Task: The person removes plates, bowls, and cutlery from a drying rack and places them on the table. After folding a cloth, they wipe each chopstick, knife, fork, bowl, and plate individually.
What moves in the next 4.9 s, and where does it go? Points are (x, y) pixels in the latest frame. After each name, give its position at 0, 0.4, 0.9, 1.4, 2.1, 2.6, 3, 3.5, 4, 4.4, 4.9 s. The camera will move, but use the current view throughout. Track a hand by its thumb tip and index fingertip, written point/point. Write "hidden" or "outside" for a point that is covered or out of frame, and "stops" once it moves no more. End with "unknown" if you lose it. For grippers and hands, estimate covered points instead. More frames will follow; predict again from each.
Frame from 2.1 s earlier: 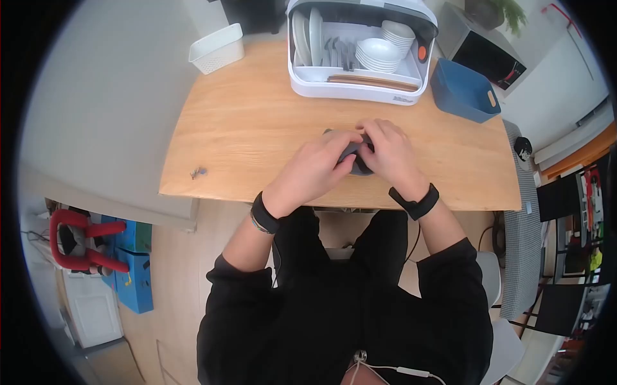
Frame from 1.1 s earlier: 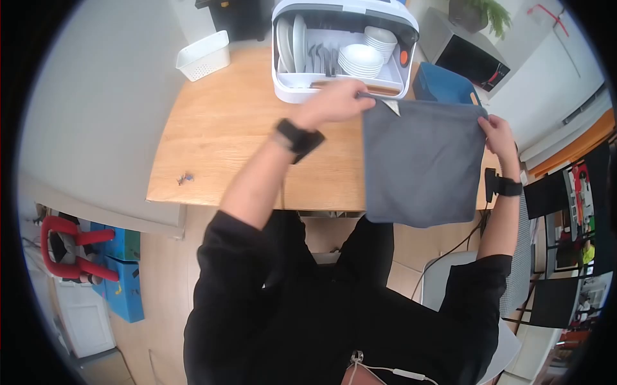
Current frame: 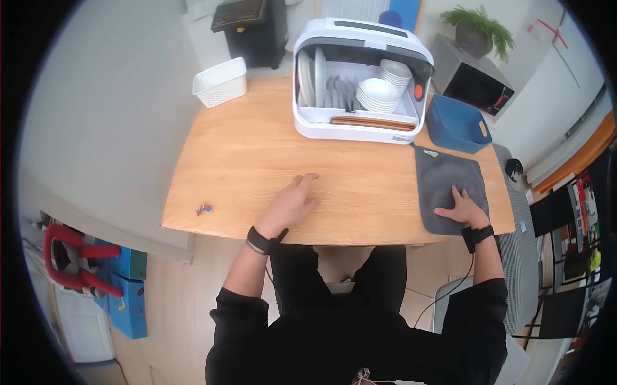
stack of white plates: (311, 78) (311, 78) (316, 70) (319, 71) (295, 145) (231, 117) (239, 115) stops
small white saucers: hidden hidden hidden hidden (310, 85) (310, 85) (310, 85) (310, 85) (317, 76) (318, 71) (336, 75)
left hand: (316, 199)/(315, 178) (314, 186)/(308, 167) (319, 88)/(301, 78) (324, 77)/(308, 75) (284, 178)/(283, 165) (234, 133)/(234, 129) (255, 135)/(248, 126) (310, 94)/(308, 82) (315, 71)/(313, 75) (315, 76)/(311, 74) (325, 87)/(319, 84)
right hand: (436, 213)/(456, 187) (377, 164)/(373, 146) (349, 148)/(346, 155) (344, 151)/(340, 158) (348, 148)/(346, 154) (351, 147)/(347, 152) (350, 147)/(350, 153) (347, 149)/(345, 154) stops

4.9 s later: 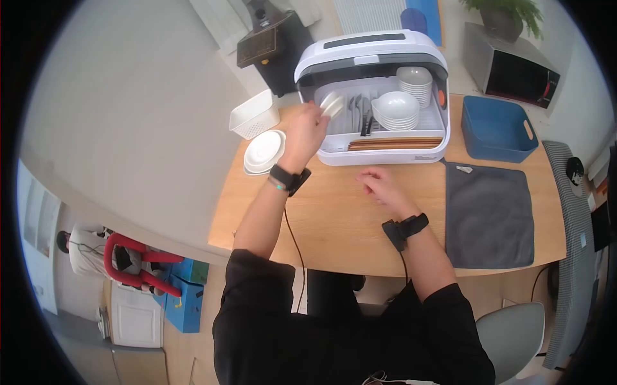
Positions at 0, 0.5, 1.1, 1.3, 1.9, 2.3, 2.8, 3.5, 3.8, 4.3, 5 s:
small white saucers: (332, 104) (254, 147) (261, 146) stops
stack of round white bowls with tabs: (396, 111) (396, 111) (396, 111) (396, 111) (400, 111) (398, 110) (404, 110) (377, 102) (286, 172) (238, 188) (238, 188)
left hand: (323, 118)/(318, 116) (250, 158)/(251, 157) (287, 138)/(286, 129) (333, 132)/(332, 119) (389, 107)/(378, 111) (379, 107)/(373, 104) (390, 107)/(381, 108) (365, 106)/(363, 104) (273, 175)/(276, 169) (230, 191)/(231, 187) (254, 196)/(239, 167)

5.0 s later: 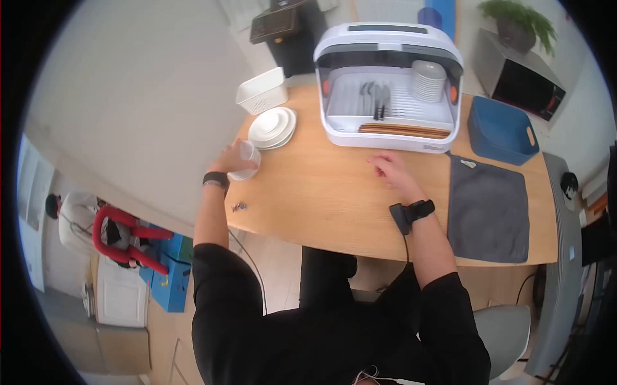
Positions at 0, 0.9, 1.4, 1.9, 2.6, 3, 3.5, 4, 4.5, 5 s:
stack of squarish white dishes: (428, 81) (431, 81) (426, 79) (428, 82) (432, 81) (430, 81) (414, 87) (298, 148) (301, 131) (304, 121)
left hand: (258, 170)/(245, 140) (432, 67)/(414, 77) (424, 74)/(420, 78) (426, 72)/(418, 84) (433, 75)/(430, 79) (427, 77)/(430, 79) (400, 90)/(417, 85) (281, 154)/(302, 138) (291, 132)/(302, 123) (295, 116)/(291, 123)
right hand: (371, 158)/(371, 162) (378, 151)/(375, 163) (374, 150)/(374, 165) (383, 147)/(380, 161) (383, 149)/(376, 155) (383, 148)/(378, 157) (384, 151)/(381, 156) (381, 154)/(381, 158) stops

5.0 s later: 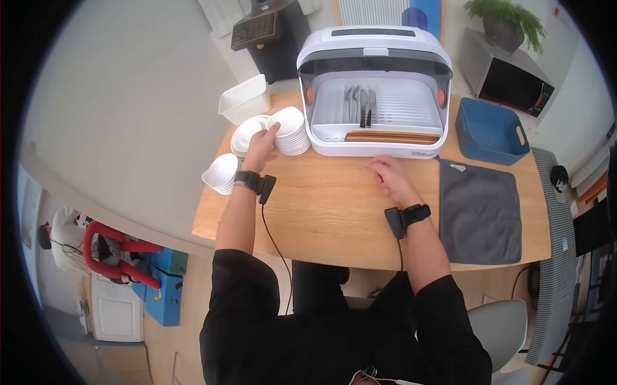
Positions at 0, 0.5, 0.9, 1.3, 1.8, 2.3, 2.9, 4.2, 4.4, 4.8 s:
pair of metal forks: (352, 103) (352, 103) (352, 103) (352, 103) (354, 96) (354, 92) (357, 82) (275, 176) (274, 186) (274, 185)
table knife with patterned handle: (363, 107) (363, 107) (363, 107) (363, 107) (365, 98) (365, 95) (362, 82) (279, 175) (282, 184) (287, 189)
table knife with plain handle: (371, 107) (371, 107) (371, 107) (371, 107) (373, 101) (372, 96) (367, 81) (282, 174) (285, 184) (292, 189)
left hand: (279, 126)/(275, 133) (294, 140)/(297, 157) (293, 134)/(297, 149) (356, 106)/(352, 107) (376, 115)/(362, 122) (361, 111)/(357, 112) (348, 98)/(344, 99) (268, 197)/(267, 194) (271, 204)/(270, 201) (274, 206)/(273, 205)
right hand: (369, 163)/(368, 168) (366, 165)/(365, 170) (367, 164)/(366, 169) (366, 165)/(366, 170) (366, 165)/(362, 168) (366, 163)/(363, 167) (366, 163)/(364, 168) (334, 205)/(334, 208) (323, 210)/(323, 212) (319, 215)/(321, 216)

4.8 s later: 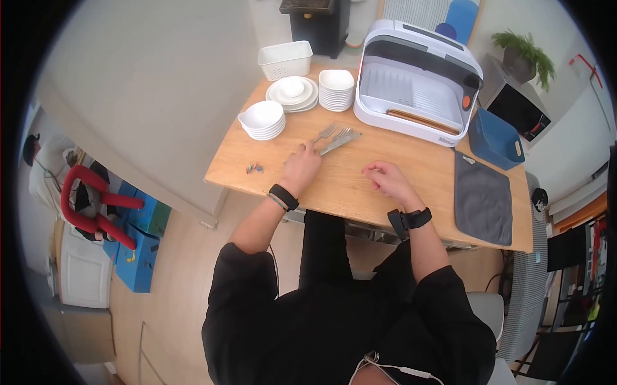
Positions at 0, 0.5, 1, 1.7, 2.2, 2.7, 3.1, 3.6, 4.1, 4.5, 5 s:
pair of metal forks: (316, 139) (317, 147) (320, 143) (304, 129) (304, 134) stops
table knife with patterned handle: (329, 145) (333, 157) (326, 162) (326, 162) (320, 159) (334, 166) (350, 144) (418, 55) (412, 67) stops
table knife with plain handle: (335, 145) (350, 166) (348, 169) (351, 164) (351, 165) (365, 165) (390, 154) (418, 66) (423, 71) stops
left hand: (312, 160)/(310, 159) (337, 177)/(334, 174) (313, 157)/(306, 153) (299, 147)/(292, 149) (321, 173)/(312, 177) (326, 178)/(317, 180) (333, 159)/(331, 166) (400, 80)/(403, 85) (396, 81)/(383, 85) (393, 80)/(380, 81) (396, 80)/(385, 79)
right hand: (367, 172)/(364, 174) (351, 176)/(352, 170) (323, 190)/(325, 185) (336, 184)/(342, 183) (340, 182)/(341, 180) (360, 181)/(367, 161) (394, 169)/(393, 169) (433, 92)/(432, 88) stops

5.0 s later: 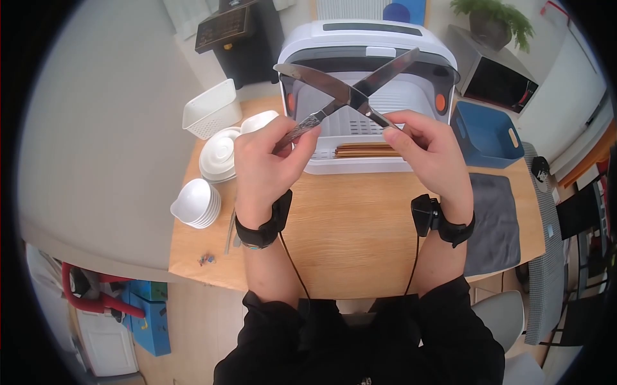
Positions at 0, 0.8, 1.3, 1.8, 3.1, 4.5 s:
table knife with patterned handle: (345, 98) (338, 88) (348, 104) (359, 112) (347, 94) (296, 80)
table knife with plain handle: (356, 99) (359, 95) (356, 99) (350, 120) (344, 108) (416, 77)
left hand: (314, 133)/(297, 138) (311, 122)/(306, 125) (324, 136)/(309, 142) (332, 142)/(313, 151) (317, 128)/(323, 142) (280, 127)/(280, 136)
right hand: (386, 133)/(385, 124) (394, 132)/(392, 121) (388, 136)/(386, 128) (383, 147)/(377, 137) (381, 136)/(372, 155) (429, 108)/(419, 119)

